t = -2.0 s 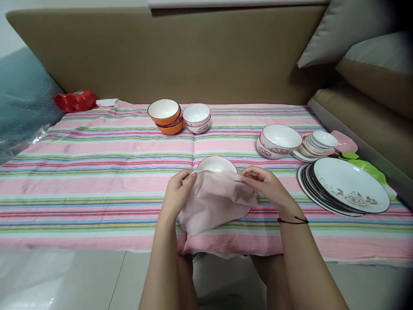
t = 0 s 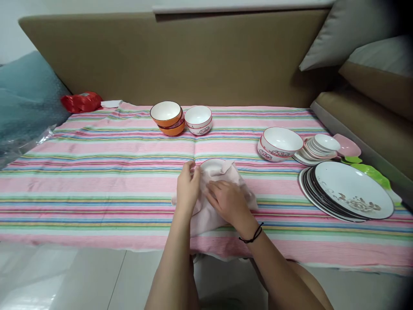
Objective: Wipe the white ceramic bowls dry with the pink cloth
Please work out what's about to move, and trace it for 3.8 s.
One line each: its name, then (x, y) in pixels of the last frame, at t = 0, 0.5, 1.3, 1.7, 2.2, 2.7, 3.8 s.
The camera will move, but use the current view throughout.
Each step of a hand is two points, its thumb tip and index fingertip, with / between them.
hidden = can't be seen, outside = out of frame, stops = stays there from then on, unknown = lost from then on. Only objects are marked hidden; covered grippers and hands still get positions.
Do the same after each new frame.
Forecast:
pink cloth: (213, 196) (211, 199) (222, 200) (225, 201) (222, 196) (223, 194) (220, 196)
white ceramic bowl with red pattern: (216, 172) (216, 176) (222, 179) (230, 180) (231, 173) (232, 175) (222, 174)
left hand: (199, 167)/(199, 163) (197, 167)/(198, 180) (211, 172)/(214, 183) (215, 170)/(217, 179) (221, 172)/(219, 174) (216, 167)/(217, 176) (211, 166)/(210, 174)
right hand: (206, 194)/(208, 190) (210, 198)/(215, 202) (219, 207)/(217, 205) (235, 203)/(223, 188) (227, 200)/(220, 198) (221, 199)/(220, 201) (228, 201)/(221, 184)

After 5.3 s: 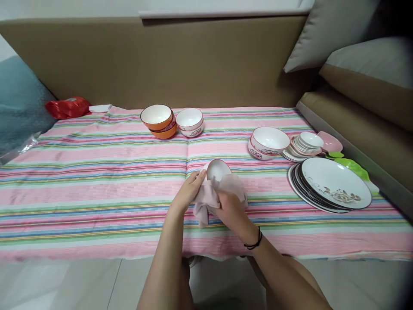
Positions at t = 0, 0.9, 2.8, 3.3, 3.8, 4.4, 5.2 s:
pink cloth: (213, 195) (214, 193) (215, 192) (216, 191) (216, 211) (214, 220) (216, 219)
white ceramic bowl with red pattern: (218, 174) (218, 174) (214, 174) (214, 174) (217, 194) (213, 198) (209, 202)
right hand: (211, 200)/(208, 200) (209, 198)/(211, 201) (209, 201)/(207, 188) (209, 202)/(209, 187) (218, 222)/(216, 219) (213, 232)/(207, 215) (215, 232)/(212, 227)

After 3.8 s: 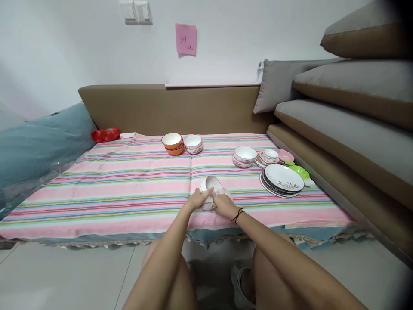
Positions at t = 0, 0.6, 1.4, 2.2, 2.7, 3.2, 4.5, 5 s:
left hand: (212, 188)/(206, 192) (207, 187)/(200, 183) (206, 188)/(199, 187) (210, 188)/(201, 186) (210, 191)/(205, 186) (209, 190)/(206, 188) (206, 186)/(205, 183) unknown
right hand: (213, 206)/(212, 205) (209, 209)/(206, 201) (211, 210)/(209, 208) (217, 205)/(216, 204) (217, 207)/(215, 207) (213, 208)/(211, 208) (212, 216)/(210, 205) (215, 213)/(209, 207)

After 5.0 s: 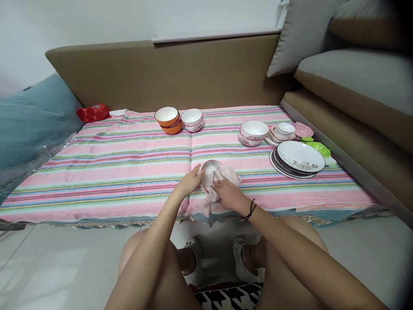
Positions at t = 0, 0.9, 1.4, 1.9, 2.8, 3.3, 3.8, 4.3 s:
pink cloth: (217, 185) (214, 188) (212, 188) (211, 192) stops
right hand: (216, 196)/(210, 189) (220, 185)/(215, 187) (213, 185)/(209, 188) (215, 186)/(214, 187) (212, 191)/(210, 183) (210, 188)/(212, 187) (207, 188)/(211, 190) (210, 182)/(212, 184)

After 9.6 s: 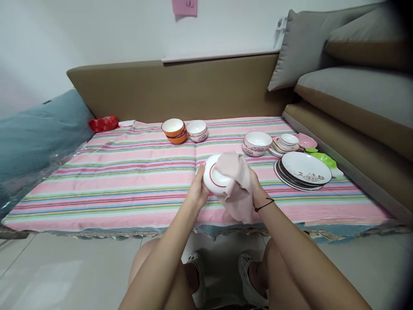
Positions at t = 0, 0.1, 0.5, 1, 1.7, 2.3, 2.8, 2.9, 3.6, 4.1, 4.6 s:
pink cloth: (234, 183) (236, 182) (218, 185) (230, 198) (219, 192) (211, 178) (200, 174) (199, 174) (215, 187) (214, 175) (228, 169)
white ceramic bowl with red pattern: (219, 175) (220, 175) (211, 172) (223, 172) (215, 176) (210, 176) (199, 174) (198, 173) (214, 177) (213, 166) (224, 163)
left hand: (204, 163)/(211, 162) (204, 163)/(210, 162) (197, 165)/(208, 167) (206, 162)/(204, 182) (208, 163)/(205, 180) (197, 158)/(196, 170) (180, 161)/(184, 166) (178, 162)/(182, 166) (191, 162)/(200, 175) (197, 163)/(207, 163) (214, 170)/(220, 169)

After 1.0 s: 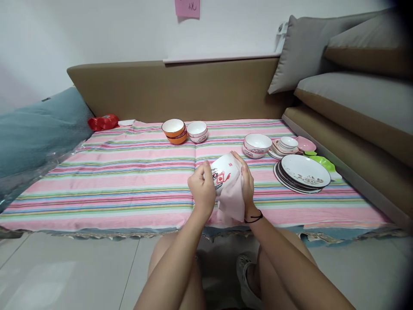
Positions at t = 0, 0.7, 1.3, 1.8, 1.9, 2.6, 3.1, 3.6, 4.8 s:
pink cloth: (231, 200) (220, 193) (211, 179) (201, 175) (200, 175) (216, 188) (215, 177) (229, 170) (220, 190)
white ceramic bowl with red pattern: (224, 173) (216, 178) (210, 178) (200, 175) (199, 175) (215, 179) (213, 167) (225, 164) (217, 176)
left hand: (207, 163)/(205, 183) (209, 164)/(206, 181) (198, 159)/(197, 171) (180, 161)/(185, 166) (179, 162)/(183, 167) (192, 163)/(200, 176) (198, 164)/(208, 164) (215, 171)/(221, 170) (209, 200)/(203, 193)
right hand: (244, 165)/(233, 153) (226, 166)/(221, 159) (223, 170)/(221, 160) (216, 181)/(217, 187) (211, 192)/(214, 197) (227, 165)/(220, 159) (231, 165)/(219, 166) (246, 155)/(240, 157) (234, 174)/(237, 180)

